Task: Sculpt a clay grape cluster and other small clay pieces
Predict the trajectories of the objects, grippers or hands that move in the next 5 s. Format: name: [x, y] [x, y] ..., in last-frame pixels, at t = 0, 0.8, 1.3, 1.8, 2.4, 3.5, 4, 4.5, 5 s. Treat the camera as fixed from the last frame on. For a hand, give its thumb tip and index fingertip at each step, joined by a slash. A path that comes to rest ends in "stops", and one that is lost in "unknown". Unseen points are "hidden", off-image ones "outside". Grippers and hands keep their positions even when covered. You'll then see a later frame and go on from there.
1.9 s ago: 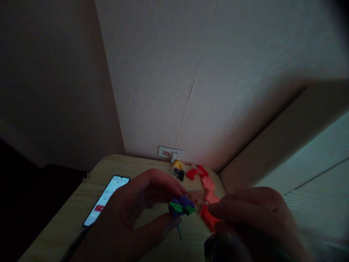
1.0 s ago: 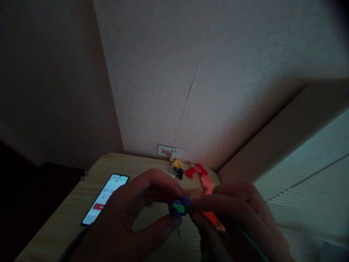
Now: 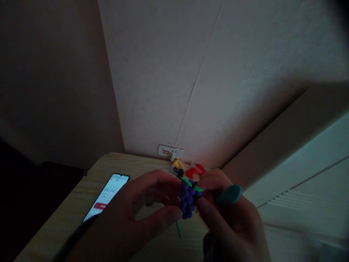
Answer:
purple clay grape cluster: [189, 196] [186, 200] [180, 179] [172, 177] [166, 190] [168, 190] [161, 186] [161, 183] [156, 175]
teal sculpting knife: [227, 196] [217, 194] [222, 189] [200, 189] [184, 187] stops
left hand: [183, 205]/[186, 190] [184, 211]/[186, 200] [178, 181]/[177, 176] [170, 181]/[173, 177] [166, 193]/[166, 187] [168, 199]/[165, 188] [160, 190]/[157, 181] [161, 190]/[154, 182] [153, 180]/[150, 175]
right hand: [195, 198]/[193, 197] [188, 209]/[187, 197] [198, 191]/[194, 187] [190, 189]/[185, 191] [175, 190]/[170, 184] [175, 189]/[171, 182] [178, 186]/[174, 184] [174, 188]/[172, 186] [175, 188]/[172, 186]

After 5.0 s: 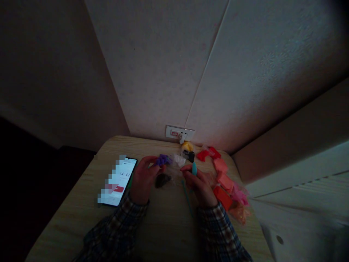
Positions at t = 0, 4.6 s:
purple clay grape cluster: [163, 160] [119, 137]
left hand: [160, 166]/[156, 159] [119, 141]/[120, 133]

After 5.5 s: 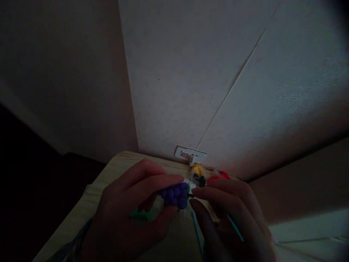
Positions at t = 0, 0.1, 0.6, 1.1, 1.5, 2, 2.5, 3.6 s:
purple clay grape cluster: [176, 196] [177, 196] [178, 199] [179, 200] [184, 199] [186, 199] [186, 199] [181, 199]
teal sculpting knife: [234, 227] [235, 228] [245, 239] [249, 238] [255, 229] [247, 219] [249, 222] [250, 236]
left hand: [167, 197]/[181, 183] [167, 199]/[181, 184] [169, 200]/[184, 184] [170, 200]/[187, 186] [168, 201]/[187, 192] [169, 200]/[188, 194] [166, 197]/[187, 193] [173, 206]/[185, 184]
right hand: [195, 198]/[192, 195] [194, 198]/[192, 196] [195, 198]/[194, 203] [198, 198]/[195, 202] [204, 202]/[205, 201] [199, 204]/[199, 208] [199, 203]/[199, 206] [202, 202]/[201, 205]

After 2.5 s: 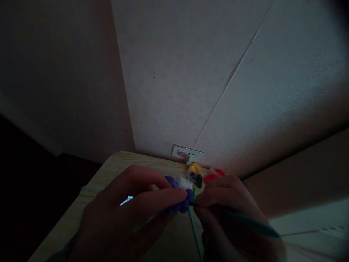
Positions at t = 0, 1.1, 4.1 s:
purple clay grape cluster: [183, 200] [180, 199] [187, 187]
teal sculpting knife: [245, 222] [246, 235] [242, 219]
left hand: [162, 199]/[183, 194] [170, 208]/[181, 185] unknown
right hand: [196, 204]/[196, 207] [198, 202]/[198, 206] [192, 194]/[194, 197]

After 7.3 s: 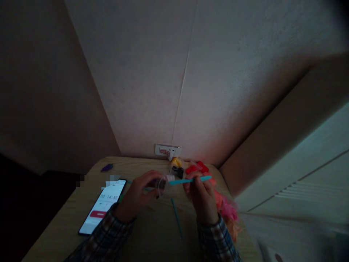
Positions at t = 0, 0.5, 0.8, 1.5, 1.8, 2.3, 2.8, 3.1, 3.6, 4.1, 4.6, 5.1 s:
teal sculpting knife: [190, 180] [186, 191] [196, 189] [180, 195] [180, 196] [180, 196] [180, 196] [180, 196] [180, 196] hidden hidden hidden
bag of dark brown clay: [157, 184] [158, 196] [158, 200] [160, 192] hidden hidden hidden hidden [154, 195] [154, 195] hidden hidden
bag of red-orange clay: [214, 216] [214, 216] [214, 216] [214, 216] [214, 216] [214, 216] [214, 216] [206, 212] [197, 212] [166, 221] [163, 212] [166, 212]
bag of pink clay: [230, 211] [230, 211] [230, 211] [230, 211] [230, 211] [226, 207] [221, 205] [220, 206] stops
bag of peach clay: [233, 229] [233, 229] [233, 229] [233, 229] [233, 229] [225, 227] [219, 226] hidden hidden hidden [206, 222] [206, 222]
left hand: [163, 188]/[167, 181] [160, 200]/[160, 198] [160, 203]/[163, 196] [157, 199]/[165, 188] [157, 198]/[165, 189] [155, 204]/[165, 197] [151, 207]/[162, 202] [151, 208]/[162, 203] [152, 214]/[165, 209] [155, 223]/[157, 215] [156, 212]/[154, 210] [157, 210]/[156, 208]
right hand: [197, 178]/[189, 181] [187, 185]/[181, 191] [196, 179]/[191, 189] [179, 187]/[186, 173] [197, 182]/[194, 179] [224, 205]/[230, 195] [236, 207]/[231, 195] [206, 209]/[210, 204] [193, 211]/[198, 202] [166, 223]/[167, 204] [164, 212]/[162, 201] [163, 214]/[163, 201]

